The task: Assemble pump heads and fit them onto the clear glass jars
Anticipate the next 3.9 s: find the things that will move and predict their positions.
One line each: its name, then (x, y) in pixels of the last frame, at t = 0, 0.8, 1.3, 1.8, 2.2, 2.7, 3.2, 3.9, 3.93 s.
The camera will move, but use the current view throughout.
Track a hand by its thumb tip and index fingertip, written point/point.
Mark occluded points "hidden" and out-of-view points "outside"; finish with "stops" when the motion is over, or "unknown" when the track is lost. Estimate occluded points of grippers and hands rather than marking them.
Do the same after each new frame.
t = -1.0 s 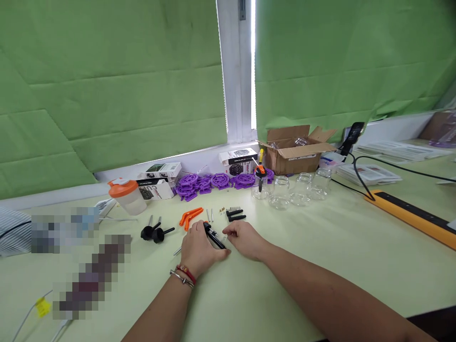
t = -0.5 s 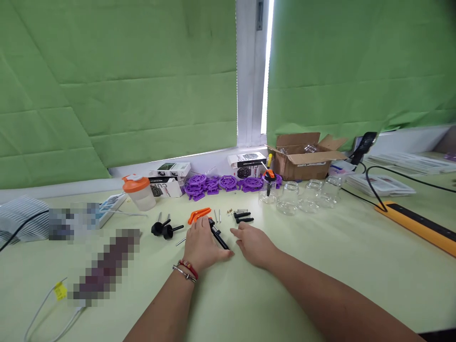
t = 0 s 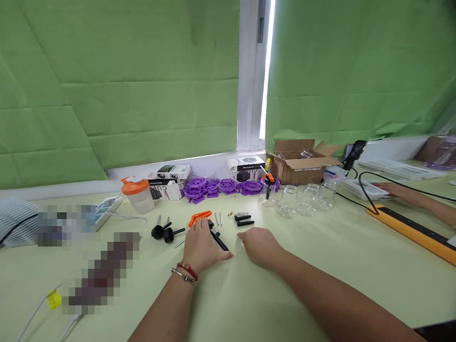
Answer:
black pump cap with metal spout: (210, 225) (210, 223) (214, 220) (211, 233) (205, 234) stops
orange pump lever: hidden hidden hidden (209, 261) (199, 243) stops
black pump tube: (221, 243) (220, 242) (224, 234) (245, 232) (248, 231) (248, 231) (251, 226) hidden hidden
left hand: (231, 254)/(211, 223) (230, 252)/(211, 221) (229, 247)/(213, 216) (215, 231)/(207, 221) (239, 237)/(238, 230) (240, 240)/(240, 241) (237, 238)/(239, 243) stops
right hand: (247, 243)/(241, 242) (237, 237)/(231, 220) (228, 241)/(232, 253) (245, 238)/(248, 244) (248, 227)/(249, 230) (249, 225)/(251, 230) (252, 227)/(255, 225) (244, 233)/(238, 229) (244, 235)/(237, 232)

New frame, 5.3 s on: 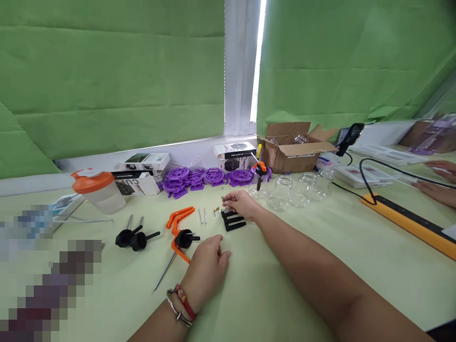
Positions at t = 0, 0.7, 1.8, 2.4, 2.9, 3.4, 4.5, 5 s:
black pump cap with metal spout: (185, 238) (185, 238) (205, 247) (216, 246) (216, 242) (218, 241) (228, 318) (208, 295)
orange pump lever: (177, 249) (177, 249) (196, 270) (208, 269) (211, 260) (212, 256) (209, 306) (179, 309)
short metal pin: hidden hidden hidden hidden hidden hidden (224, 236) (213, 226)
left hand: (226, 252)/(226, 245) (226, 252)/(226, 245) (216, 252)/(205, 240) (216, 255)/(217, 241) (215, 248)/(216, 248) (216, 243)/(220, 239) outside/(233, 332) (194, 323)/(220, 297)
right hand: (225, 205)/(223, 202) (233, 200)/(230, 200) (213, 240)/(210, 241) (215, 251)/(215, 236) (217, 245)/(217, 239) (219, 247)/(218, 234) (221, 225)/(226, 229) (196, 226)/(196, 228)

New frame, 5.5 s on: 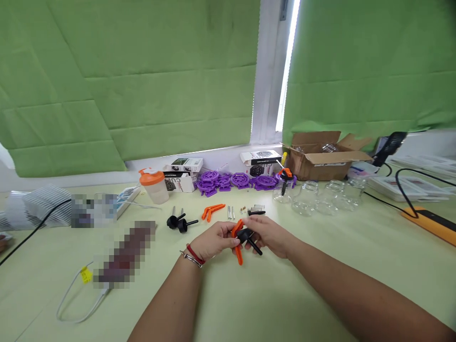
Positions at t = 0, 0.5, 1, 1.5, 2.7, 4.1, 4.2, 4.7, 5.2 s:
black pump cap with metal spout: (246, 236) (273, 212) (265, 217) (262, 218) (258, 220) (171, 226) stops
orange pump lever: (236, 237) (232, 229) (220, 219) (219, 219) (224, 209) (233, 209) stops
black pump cap with metal spout: (286, 176) (286, 176) (286, 176) (286, 176) (286, 176) (286, 176) (286, 176) (283, 175) (266, 191)
orange pump lever: (288, 172) (288, 172) (288, 172) (288, 172) (288, 172) (288, 172) (288, 172) (283, 171) (259, 187)
left hand: (243, 244)/(249, 238) (232, 225)/(228, 212) (214, 219)/(213, 216) (211, 224)/(213, 221) (227, 214)/(227, 224) (171, 221)/(164, 225) (171, 221)/(164, 224) (172, 216)/(162, 221) (218, 211)/(211, 199)
right hand: (243, 217)/(242, 226) (271, 201)/(273, 211) (265, 210)/(267, 216) (262, 213)/(264, 219) (255, 228)/(253, 215) (267, 215)/(259, 204) (280, 196)/(278, 184) (278, 177)/(288, 177) (261, 194)/(266, 186)

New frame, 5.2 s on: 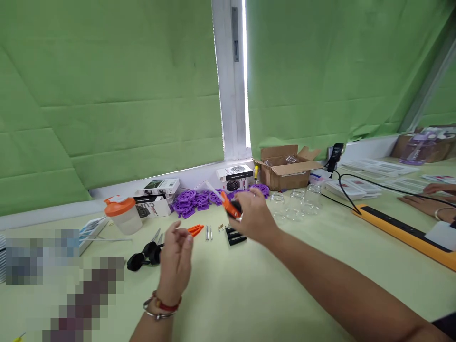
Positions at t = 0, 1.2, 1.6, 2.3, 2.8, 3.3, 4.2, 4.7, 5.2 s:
clear glass jar: hidden (229, 248) (229, 251) (223, 255) (228, 246) (293, 219) (277, 207) stops
black pump cap with metal spout: (236, 209) (203, 258) (202, 258) (194, 259) (196, 258) (192, 255) (197, 258) (197, 254) (207, 235)
orange pump lever: (229, 205) hidden hidden hidden hidden hidden hidden hidden (199, 232)
black pump tube: hidden (223, 249) (223, 251) (217, 253) (217, 246) (213, 242) (220, 249) (219, 250) (224, 254)
left hand: (188, 237)/(183, 224) (203, 236)/(202, 251) (203, 236)/(202, 249) (199, 238)/(197, 251) (197, 236)/(196, 252) (193, 237)/(190, 250) (198, 237)/(196, 251) (199, 236)/(194, 243) (232, 266)/(198, 225)
right hand: (231, 212)/(235, 204) (239, 263)/(232, 227) (237, 270)/(229, 236) (233, 271)/(229, 238) (242, 256)/(227, 254) (283, 227)/(297, 214) (272, 216)/(287, 202) (217, 252)/(220, 260) (226, 249)/(224, 270)

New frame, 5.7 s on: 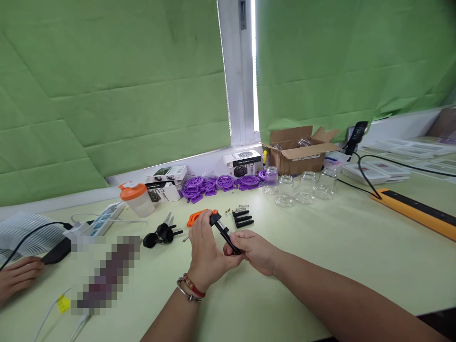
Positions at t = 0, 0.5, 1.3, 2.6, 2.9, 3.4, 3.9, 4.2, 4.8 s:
left hand: (238, 251)/(214, 211) (239, 250)/(217, 214) (242, 250)/(217, 220) (234, 244)/(216, 221) stops
right hand: (229, 233)/(229, 253) (228, 232)/(231, 250) (229, 233)/(232, 250) (238, 240)/(225, 235) (237, 240)/(226, 236) (237, 240)/(224, 237) (237, 240)/(224, 236) (237, 239)/(226, 235) (229, 237)/(228, 244)

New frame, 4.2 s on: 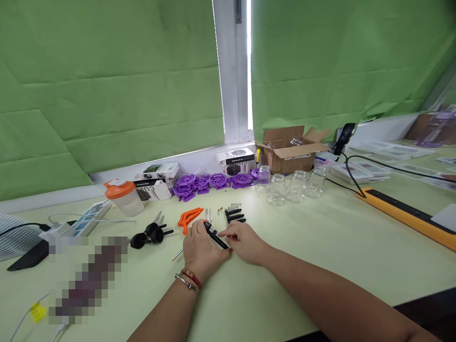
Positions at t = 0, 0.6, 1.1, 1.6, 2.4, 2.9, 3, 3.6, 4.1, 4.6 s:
black pump cap with metal spout: (207, 226) (207, 225) (207, 224) (205, 225) (203, 228) (196, 232) stops
black pump tube: (220, 242) (220, 242) (220, 242) (219, 242) (219, 240) (230, 227) (231, 225) (230, 231) (231, 227) (250, 211)
left hand: (226, 245)/(207, 223) (224, 243)/(208, 222) (225, 244)/(208, 222) (228, 250)/(206, 225) (222, 248)/(203, 224) (216, 238)/(190, 225) (215, 235)/(192, 222) (219, 230)/(224, 233) (222, 234)/(224, 232) (222, 236)/(224, 232)
right hand: (229, 238)/(218, 234) (221, 236)/(219, 243) (219, 235)/(219, 239) (228, 222)/(225, 226) (222, 245)/(227, 253) (232, 234)/(234, 236) (233, 232)/(233, 232) (228, 237)/(223, 235) (233, 225)/(233, 223) (250, 205)/(256, 208)

